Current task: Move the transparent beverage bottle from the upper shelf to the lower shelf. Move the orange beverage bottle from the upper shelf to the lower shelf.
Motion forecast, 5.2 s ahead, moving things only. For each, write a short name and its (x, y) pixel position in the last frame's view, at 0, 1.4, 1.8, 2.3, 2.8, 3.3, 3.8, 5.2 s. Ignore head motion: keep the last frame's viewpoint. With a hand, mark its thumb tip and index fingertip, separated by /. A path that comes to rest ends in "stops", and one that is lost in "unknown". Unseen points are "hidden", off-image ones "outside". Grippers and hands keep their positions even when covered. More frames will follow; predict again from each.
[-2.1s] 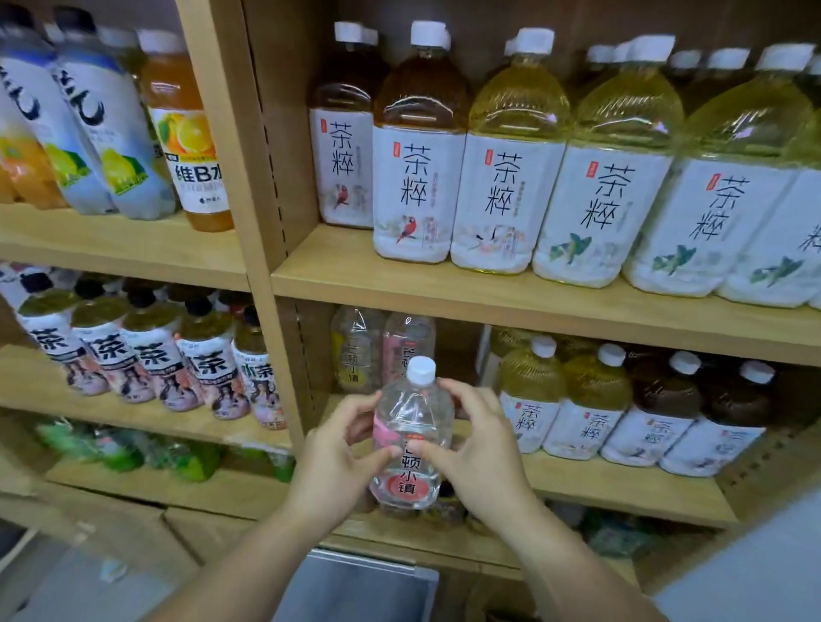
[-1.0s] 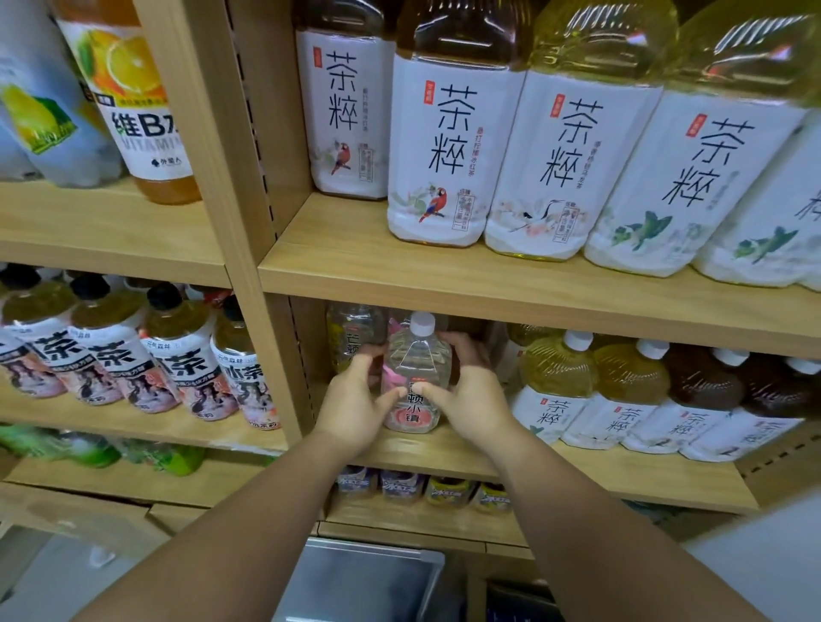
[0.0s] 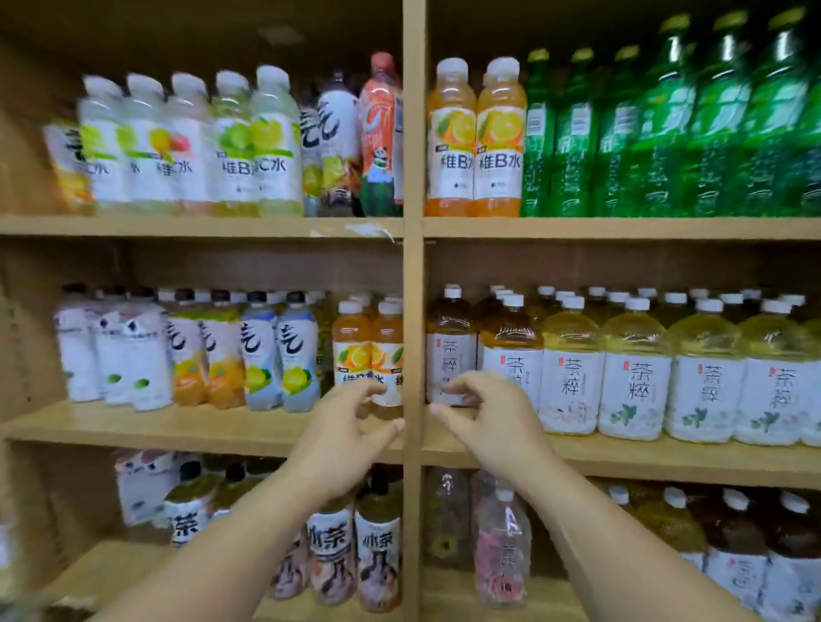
orange vitamin B bottle with white cap: (450, 139) (458, 140) (460, 141) (493, 141) (486, 126) (356, 288) (300, 370) (335, 370)
orange vitamin B bottle with white cap: (500, 139) (520, 146) (554, 147) (553, 148) (564, 127) (494, 239) (379, 365) (374, 372)
left hand: (402, 416)/(390, 383) (475, 174)/(452, 156) (491, 176)/(439, 115) (500, 177)/(460, 160) (504, 164)/(473, 155) (381, 333)/(353, 303) (322, 406)/(302, 382) (338, 416)/(332, 374)
right hand: (430, 404)/(441, 392) (495, 186)/(515, 179) (528, 183)/(549, 172) (530, 183)/(545, 171) (540, 177)/(554, 159) (480, 293)/(482, 264) (356, 424)/(381, 375) (361, 418)/(399, 378)

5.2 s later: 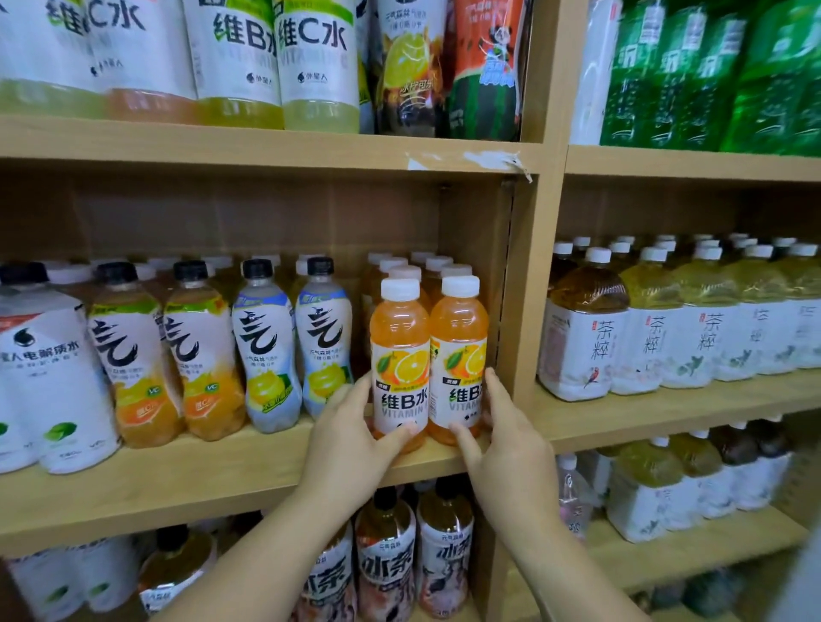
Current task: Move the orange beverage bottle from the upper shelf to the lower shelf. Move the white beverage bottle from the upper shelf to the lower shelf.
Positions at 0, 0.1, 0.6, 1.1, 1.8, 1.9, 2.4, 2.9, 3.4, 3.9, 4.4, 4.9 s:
orange vitamin B bottle with white cap: (458, 359) (458, 359) (465, 357) (461, 386) (461, 386) (461, 386) (461, 386) (461, 386) (461, 386) hidden hidden hidden
white electrolyte bottle with black cap: (8, 410) (8, 410) (8, 410) (8, 410) (8, 410) (8, 410) (8, 410) outside outside outside outside outside
white electrolyte bottle with black cap: (54, 372) (54, 372) (54, 372) (54, 372) (54, 372) (54, 372) (54, 372) (47, 370) outside outside outside outside
left hand: (416, 423)/(387, 368) (416, 424)/(388, 367) (406, 429)/(384, 358) (398, 435)/(358, 378) outside outside outside outside outside outside outside outside
right hand: (450, 421)/(492, 363) (453, 427)/(480, 368) (457, 431)/(480, 369) (459, 432)/(479, 383) (145, 478)/(162, 411) (92, 454)/(120, 386) outside/(49, 265) outside/(52, 286) outside outside outside outside/(75, 580)

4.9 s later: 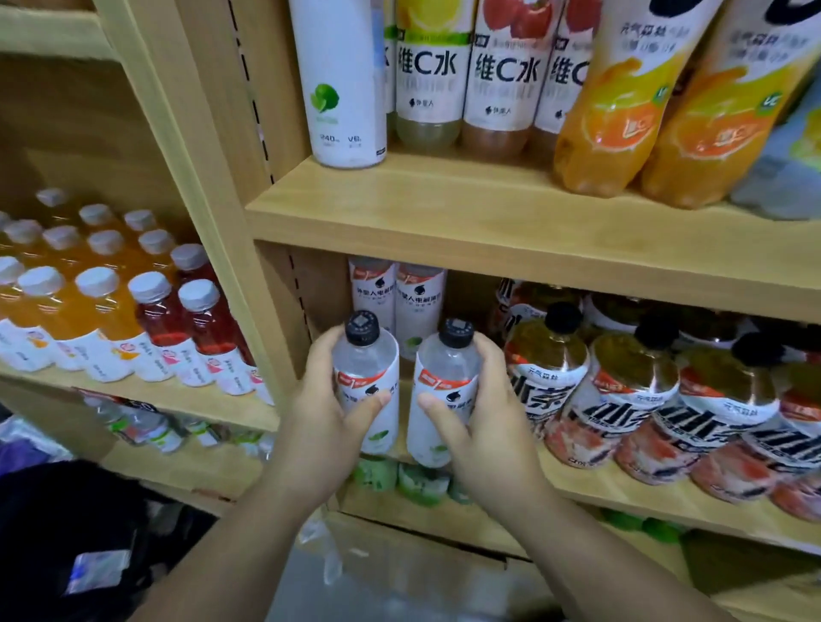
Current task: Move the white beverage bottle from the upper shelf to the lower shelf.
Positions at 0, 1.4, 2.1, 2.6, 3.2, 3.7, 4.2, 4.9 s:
white electrolyte bottle with black cap: (367, 387) (364, 315) (358, 329) stops
white electrolyte bottle with black cap: (444, 395) (416, 322) (414, 338) stops
white electrolyte bottle with black cap: (340, 64) (340, 64) (340, 64) (350, 60) (420, 88) (403, 366) (362, 365) (347, 359)
left hand: (384, 390)/(352, 327) (365, 365)/(356, 373) (303, 304)/(288, 273) (206, 71)/outside (211, 94)/outside (241, 171)/outside (272, 320)/(207, 202) (286, 350)/(206, 242)
right hand: (422, 392)/(464, 330) (395, 372)/(435, 353) (444, 281)/(435, 275) (310, 47)/(371, 32) (354, 101)/outside (353, 439)/(412, 352) (338, 410)/(368, 361) (340, 407)/(368, 355)

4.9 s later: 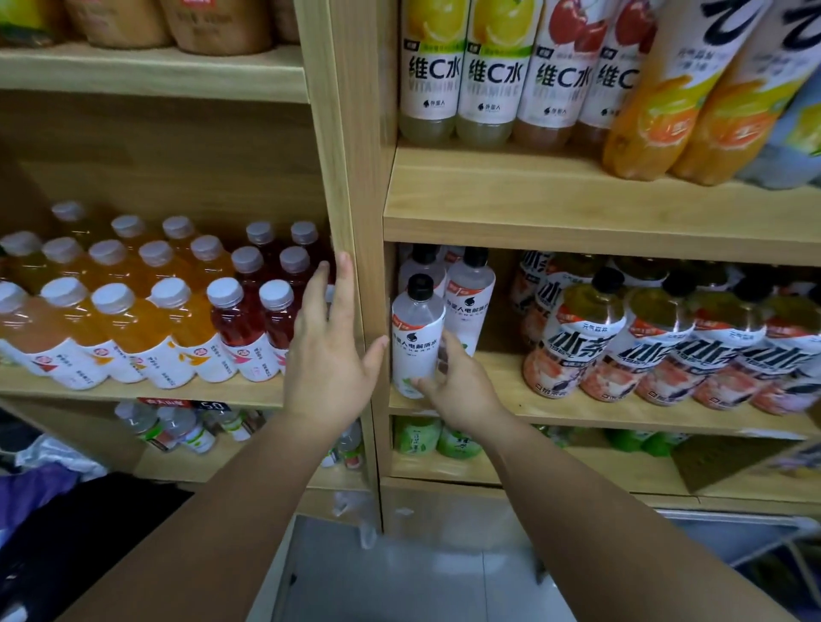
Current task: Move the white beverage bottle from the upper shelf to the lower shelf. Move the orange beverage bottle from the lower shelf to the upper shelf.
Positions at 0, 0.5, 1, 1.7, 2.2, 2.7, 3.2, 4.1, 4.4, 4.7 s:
white electrolyte bottle with black cap: (417, 337) (635, 272) stops
orange sparkling drink bottle with black cap: (677, 77) (677, 77) (689, 42) (664, 53) (660, 51) (715, 10) hidden hidden hidden hidden
orange sparkling drink bottle with black cap: (754, 87) (754, 87) (759, 52) (714, 67) (695, 75) (686, 74) outside hidden hidden hidden
left hand: (385, 334)/(338, 249) (558, 258)/(509, 186) (704, 120)/(658, 47) (666, 115)/(641, 66) (650, 111)/(640, 66) (667, 85)/(677, 23) unknown
right hand: (414, 380)/(429, 332) (642, 276)/(647, 273) (763, 148)/(804, 82) (720, 117)/(773, 65) (679, 137)/(739, 77) (687, 129)/(734, 67) outside unknown

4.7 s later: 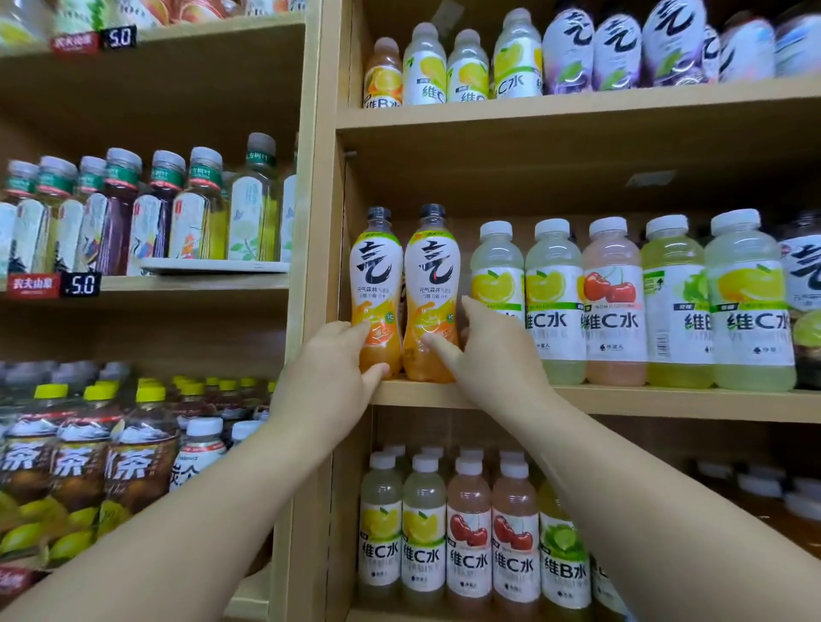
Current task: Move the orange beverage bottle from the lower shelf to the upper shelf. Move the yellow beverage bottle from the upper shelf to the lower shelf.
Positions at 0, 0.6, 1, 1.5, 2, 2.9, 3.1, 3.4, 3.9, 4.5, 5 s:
orange sparkling drink bottle with black cap: (376, 292) (378, 296) (378, 297) (371, 315) stops
orange sparkling drink bottle with black cap: (431, 292) (424, 297) (422, 297) (413, 295) stops
pale yellow lemon vitamin C bottle: (498, 289) (498, 289) (498, 289) (498, 289) (493, 302) (438, 293) (411, 384) (390, 526) (380, 567) (377, 555) (375, 538)
pale yellow lemon vitamin C bottle: (555, 301) (555, 301) (555, 301) (555, 301) (547, 301) (584, 285) (585, 400) (532, 558) (472, 578) (446, 556) (424, 543)
left hand: (389, 356)/(366, 313) (382, 354)/(371, 313) (385, 353)/(370, 315) (507, 326)/(475, 269) (516, 326)/(475, 255) (470, 349)/(403, 256) (438, 440)/(371, 341) (416, 568)/(355, 486) (386, 615)/(357, 536) outside/(354, 609) (376, 609)/(359, 606)
right hand: (424, 334)/(450, 321) (428, 343)/(408, 298) (442, 346)/(422, 315) (562, 323)/(584, 287) (533, 289)/(560, 221) (573, 299)/(623, 218) (584, 418)/(599, 317) (518, 578)/(535, 473) (453, 589)/(476, 531) (444, 620)/(451, 596) (429, 601)/(434, 583)

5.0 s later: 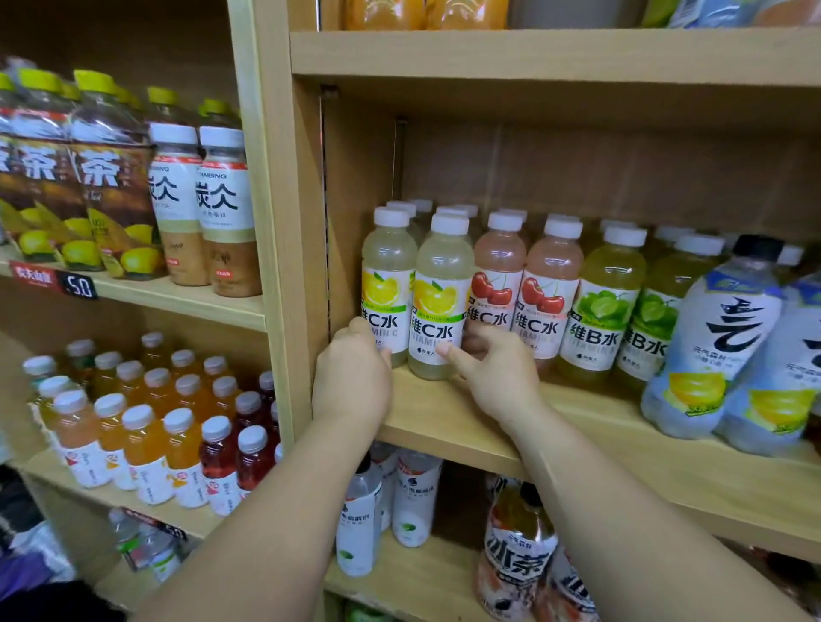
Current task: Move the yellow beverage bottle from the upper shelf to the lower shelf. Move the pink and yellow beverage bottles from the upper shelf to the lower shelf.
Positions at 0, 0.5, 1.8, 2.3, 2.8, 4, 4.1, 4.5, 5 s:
pink cherry vitamin C bottle: hidden hidden outside outside outside (515, 308) (508, 305) stops
pale yellow lemon vitamin C bottle: hidden hidden outside outside hidden (613, 350) stops
left hand: (385, 344)/(368, 340) (384, 364)/(361, 314) outside outside (817, 101)/outside (513, 359)/(477, 340) (510, 363)/(469, 344) (514, 362)/(459, 355) (511, 358)/(463, 356)
right hand: (438, 345)/(446, 333) (467, 331)/(482, 320) outside outside outside (579, 409)/(614, 350) stops

